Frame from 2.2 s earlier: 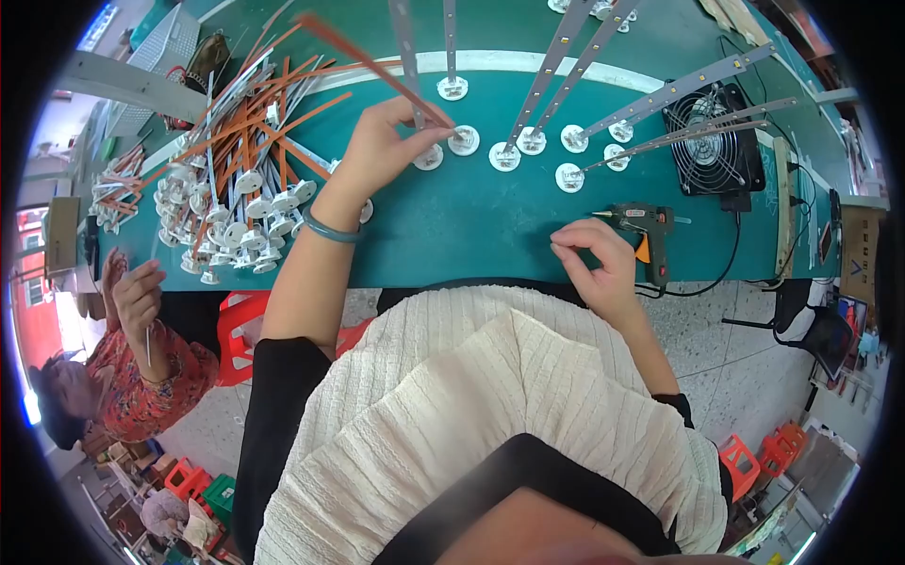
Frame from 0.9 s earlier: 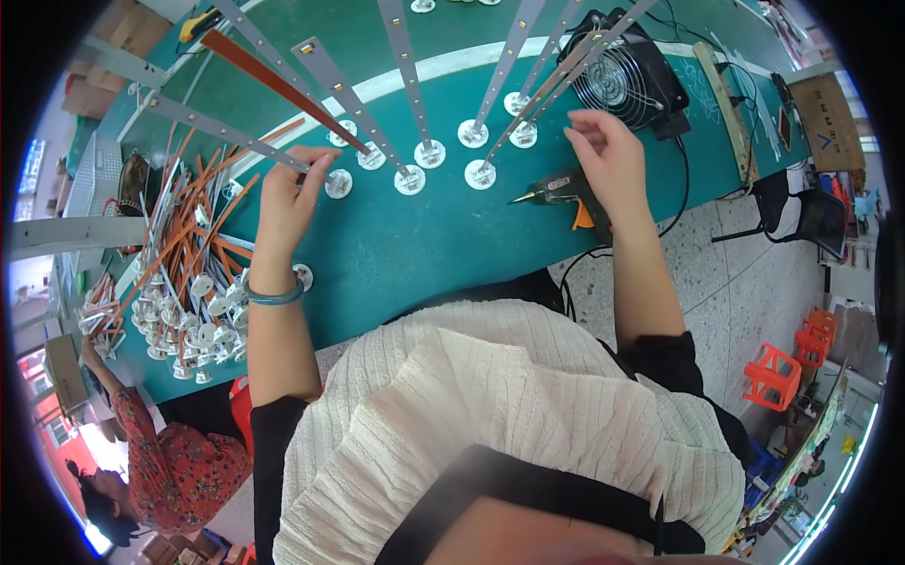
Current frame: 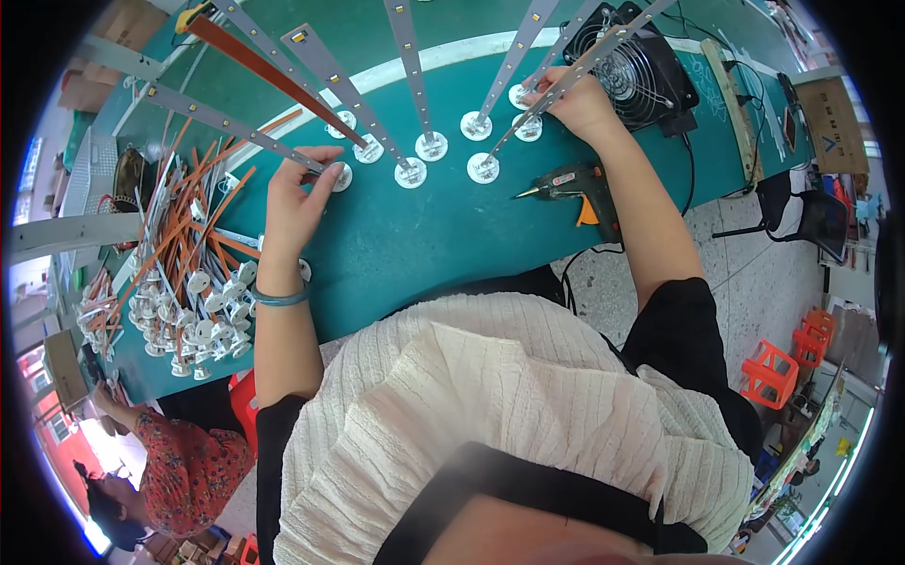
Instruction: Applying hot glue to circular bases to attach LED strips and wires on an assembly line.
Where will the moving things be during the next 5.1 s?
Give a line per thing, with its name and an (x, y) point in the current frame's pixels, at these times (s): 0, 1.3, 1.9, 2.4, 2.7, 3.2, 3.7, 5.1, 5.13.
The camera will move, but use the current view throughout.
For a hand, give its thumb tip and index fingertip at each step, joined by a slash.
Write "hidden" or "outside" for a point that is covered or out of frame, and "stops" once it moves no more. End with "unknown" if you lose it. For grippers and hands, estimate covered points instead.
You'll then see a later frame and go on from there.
LED strip on round base: (238, 129) (268, 130) (246, 128) stops
LED strip on round base: (559, 45) outside outside outside outside hidden hidden hidden hidden
left hand: (337, 166)/(337, 151) (327, 169)/(320, 144) (247, 164)/(240, 134) (265, 191)/(257, 174) (268, 190)/(261, 175) (270, 192)/(267, 179) (272, 192)/(266, 179) (427, 216)/(421, 203) (436, 210)/(429, 195)
right hand: (531, 99)/(536, 84) (515, 11)/(502, 5) outside outside outside (452, 7)/outside (455, 9)/(420, 2) (631, 97)/(663, 60) (608, 103)/(633, 64)

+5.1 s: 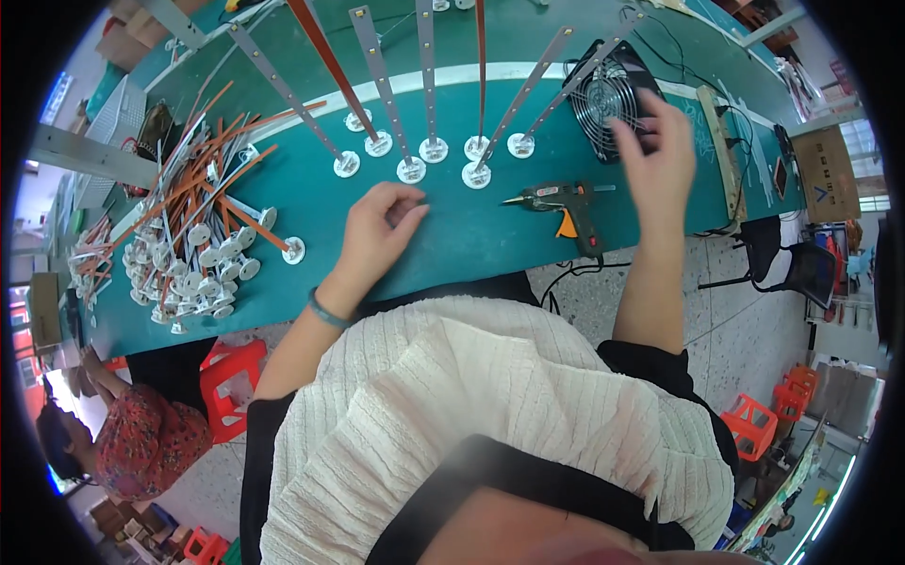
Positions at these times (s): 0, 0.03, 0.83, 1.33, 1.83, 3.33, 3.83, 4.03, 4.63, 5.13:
LED strip on round base: (481, 71) (481, 71) (481, 71) (482, 69) (485, 50) (421, 208) (471, 126) (500, 59) (525, 53) (483, 30)
LED strip on round base: (577, 81) (577, 81) (548, 49) stops
LED strip on round base: (523, 96) (523, 96) (523, 96) (523, 96) (523, 96) (538, 70) (580, 72) (580, 72) (532, 73) (534, 57)
left hand: (420, 210)/(417, 198) (429, 206)/(426, 192) (464, 197)/(464, 179) (465, 203)/(466, 183) unknown
right hand: (613, 121)/(644, 89) (593, 125)/(617, 92) (519, 79)/(524, 74) (485, 138)/(479, 121) (471, 95)/(475, 87) (501, 113)/(503, 101) (532, 137)/(539, 113) (524, 130)/(531, 106) (507, 101)/(511, 94) (505, 102)/(511, 98)

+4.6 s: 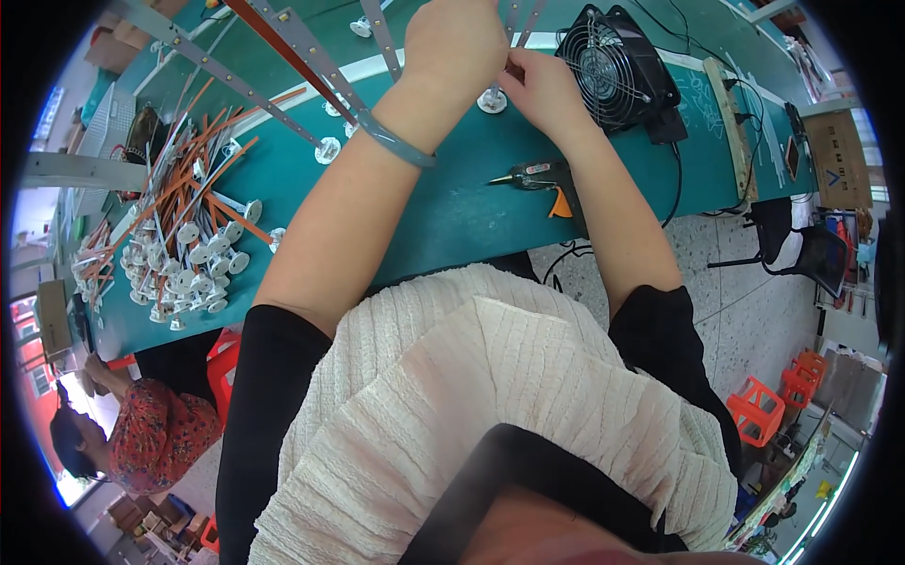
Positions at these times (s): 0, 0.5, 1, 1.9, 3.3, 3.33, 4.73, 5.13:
LED strip on round base: (511, 21) (461, 0) outside (342, 78) stops
LED strip on round base: (520, 42) (521, 24) (504, 42) stops
LED strip on round base: hidden hidden hidden hidden (198, 180) (199, 178) (306, 211) (271, 198)
left hand: (488, 5)/(470, 2) (476, 8)/outside (494, 56)/outside (371, 254)/(383, 218) (192, 189)/(192, 179) (191, 187)/(191, 176) (373, 281)/(369, 255) (351, 224)/(355, 215)
right hand: (495, 72)/(500, 65) (493, 74)/(500, 69) (529, 93)/(542, 73) (552, 239)/(549, 233) (635, 133)/(675, 122) (631, 122)/(673, 112) (416, 241)/(413, 235) (540, 196)/(550, 185)

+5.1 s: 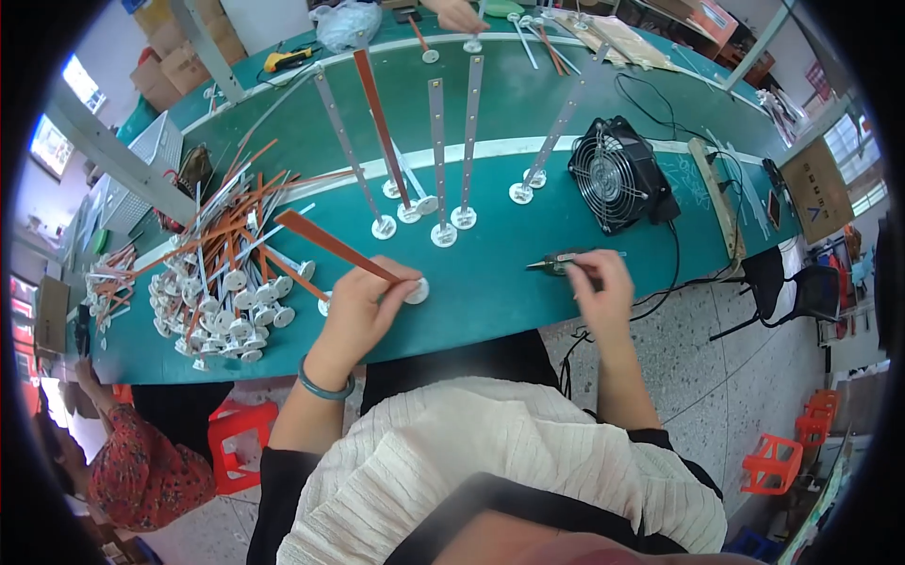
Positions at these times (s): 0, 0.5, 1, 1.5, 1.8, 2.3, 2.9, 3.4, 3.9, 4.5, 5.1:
dark green hot glue gun: (564, 264) (564, 264) (564, 264) (589, 262) (601, 265) (513, 293) (500, 290) (501, 288) (500, 288) (508, 279) (497, 281)
LED strip on round base: (344, 250) (354, 234) (348, 242) (377, 233) (358, 235) (426, 229) (432, 233) (432, 234) (432, 236) (409, 227) (419, 225)
left hand: (414, 286)/(420, 277) (406, 275)/(410, 264) (411, 288)/(413, 268) (414, 273)/(408, 262) (420, 279)/(416, 269) (442, 269)/(436, 265) (445, 270)/(438, 265) (440, 269)/(439, 264) (444, 268)/(439, 263) (439, 266)/(446, 254) (439, 265)/(444, 255)
right hand: (569, 272)/(577, 262) (627, 152)/(632, 127) (609, 227)/(618, 218) (595, 296)/(612, 272) (592, 295)/(603, 277) (511, 322)/(506, 302) (495, 316)/(499, 303) (496, 313)/(497, 296) (497, 313)/(497, 298) (501, 306)/(500, 294) (493, 306)/(494, 287)

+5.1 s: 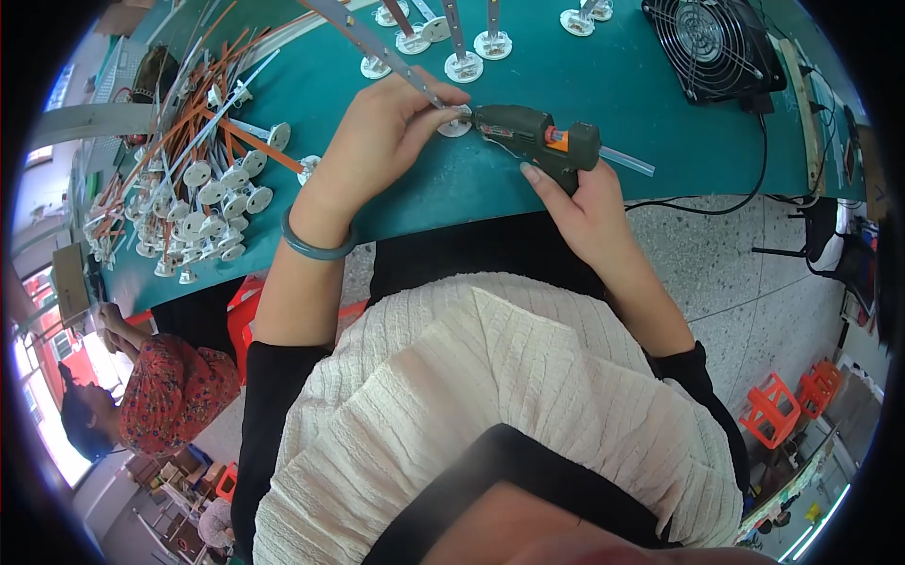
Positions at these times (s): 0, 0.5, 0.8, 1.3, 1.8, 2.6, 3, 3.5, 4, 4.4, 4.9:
dark green hot glue gun: (537, 137) (536, 140) (527, 154) (633, 132) (674, 124) (683, 141) (659, 145) (647, 152) (642, 109) (617, 121) (625, 119)
LED strip on round base: (385, 54) (387, 57) (389, 59) (404, 31) outside (571, 2) stops
LED strip on round base: (263, 147) (263, 147) (263, 147) (263, 147) (263, 147) (263, 147) (265, 156) (129, 133) (243, 120) (369, 80) (191, 206)
right hand: (531, 172)/(533, 146) (532, 176)/(533, 149) (525, 185)/(535, 159) (632, 156)/(613, 148) (674, 153)/(651, 139) (680, 174)/(660, 158) (657, 176)/(640, 158) (640, 188)/(624, 167) (624, 130)/(618, 117) (603, 150)/(598, 129) (610, 151)/(608, 127)

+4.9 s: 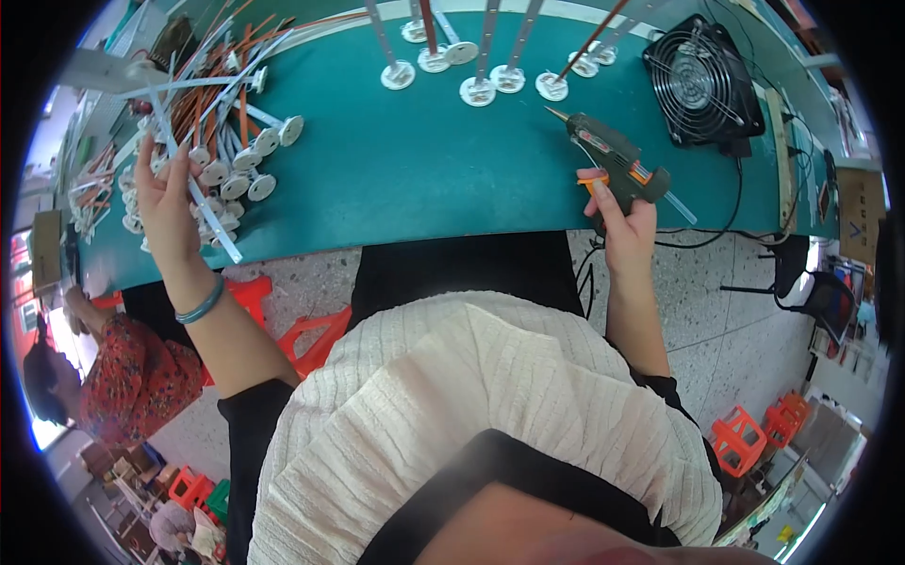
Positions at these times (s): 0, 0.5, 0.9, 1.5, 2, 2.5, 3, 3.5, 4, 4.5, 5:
dark green hot glue gun: (615, 155) (622, 133) (621, 130) (620, 127) (616, 118) (619, 120) (699, 162) (722, 173) (679, 171) (629, 172) (638, 170)
LED strip on round base: (191, 181) (196, 167) (199, 168) (198, 171) (250, 141) (250, 141) (250, 141) hidden hidden hidden hidden
orange-backed LED strip: hidden hidden hidden hidden hidden hidden hidden (191, 107) (151, 88) (381, 103) (363, 122)
white round base: hidden hidden hidden hidden hidden hidden hidden hidden (254, 143) (456, 147) (429, 195)
left hand: (179, 149)/(161, 132) (182, 142)/(197, 126) (185, 140)/(195, 126) (186, 139)/(196, 125) (184, 143)/(190, 131) (183, 144)/(186, 130) (210, 138)/(222, 112) (180, 107)/(183, 94) (118, 76)/(128, 55) (401, 122)/(400, 105) (352, 117)/(362, 102)
right hand: (598, 183)/(599, 161) (607, 150)/(604, 144) (605, 146)/(602, 141) (604, 144)/(607, 137) (603, 141)/(619, 127) (608, 143)/(622, 124) (699, 193)/(679, 172) (714, 209)/(697, 181) (676, 207)/(657, 181) (618, 205)/(608, 178) (644, 186)/(656, 183)

